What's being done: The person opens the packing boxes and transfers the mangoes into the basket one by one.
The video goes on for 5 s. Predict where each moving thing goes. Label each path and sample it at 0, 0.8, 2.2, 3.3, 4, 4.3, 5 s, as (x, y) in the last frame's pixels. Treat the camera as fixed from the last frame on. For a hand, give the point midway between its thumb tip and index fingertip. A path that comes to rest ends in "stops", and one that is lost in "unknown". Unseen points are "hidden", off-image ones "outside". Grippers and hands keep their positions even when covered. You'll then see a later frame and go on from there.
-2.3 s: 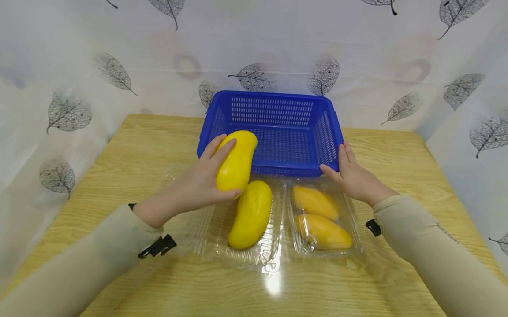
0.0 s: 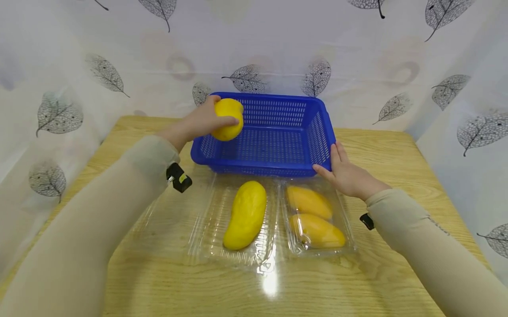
plump yellow mango: (228, 120) (228, 119) (236, 119) (232, 129) (233, 133) (236, 137) (235, 138)
left hand: (228, 107) (234, 108) (246, 116) (239, 123) (237, 128) (234, 130) (228, 132)

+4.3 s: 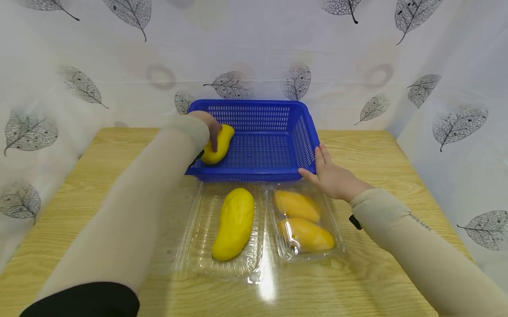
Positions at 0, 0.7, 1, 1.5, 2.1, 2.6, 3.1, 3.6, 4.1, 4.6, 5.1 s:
left hand: (218, 136) (211, 139) (213, 135) (219, 129) (227, 127) (232, 137) (239, 150) (237, 165) (241, 187) (241, 202) (242, 205)

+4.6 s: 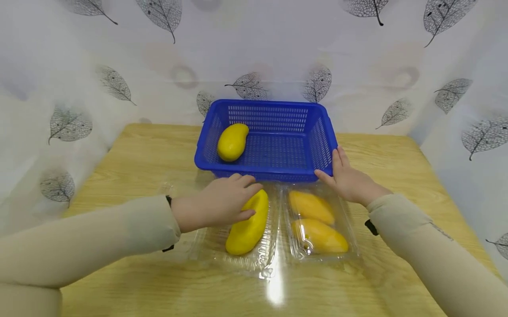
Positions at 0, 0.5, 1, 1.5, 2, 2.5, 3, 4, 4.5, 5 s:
long yellow mango: (248, 222) (248, 222) (248, 221) (248, 221) (251, 219) (249, 217) (249, 215) (245, 214) (240, 213) (236, 213)

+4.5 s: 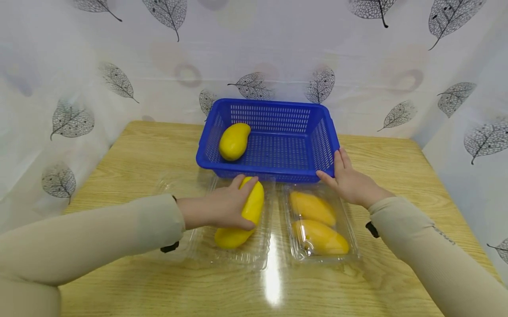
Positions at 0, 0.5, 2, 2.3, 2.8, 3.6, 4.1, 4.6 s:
long yellow mango: (241, 213) (237, 212) (241, 180) (244, 167) (254, 141) (257, 129) (256, 136) (256, 140)
left hand: (256, 201) (252, 200) (256, 166) (258, 151) (270, 126) (273, 114) (271, 125) (269, 128)

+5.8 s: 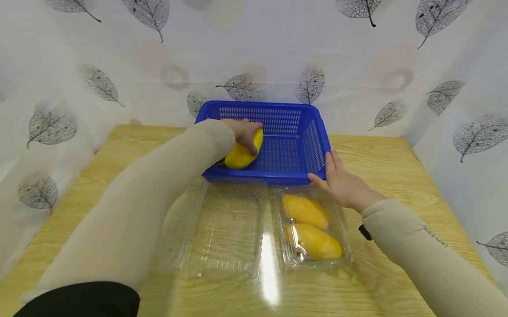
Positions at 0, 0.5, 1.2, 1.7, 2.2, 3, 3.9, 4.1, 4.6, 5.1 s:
open clear plastic clamshell box: (198, 229) (198, 229) (198, 229) (198, 229) (198, 229) (198, 229) (198, 229) (198, 229) (186, 231) (174, 231)
left hand: (259, 139) (260, 142) (261, 143) (260, 142) (260, 142) (286, 225) (268, 250) (262, 248) (260, 256) (271, 253)
right hand: (319, 163) (319, 163) (320, 163) (320, 163) (318, 163) (319, 163) (320, 167) (310, 202) (295, 239) (292, 235)

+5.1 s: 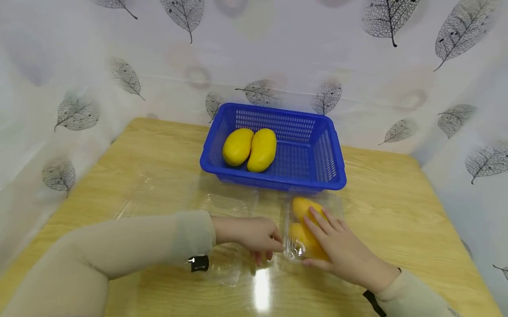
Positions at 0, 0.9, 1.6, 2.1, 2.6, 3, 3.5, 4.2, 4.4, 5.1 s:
open clear plastic clamshell box: (188, 225) (184, 224) (180, 223) (177, 223) (175, 222) (175, 222) (171, 226) stops
clear plastic box with two orange mangoes: (316, 232) (317, 230) (316, 230) (316, 231) (318, 230) (315, 229) (307, 230) (295, 228) stops
left hand: (282, 254) (286, 255) (289, 258) (293, 256) (294, 256) (292, 259) (291, 264) stops
right hand: (304, 238) (298, 242) (289, 261) (292, 255) (296, 257) (298, 261) (299, 266) stops

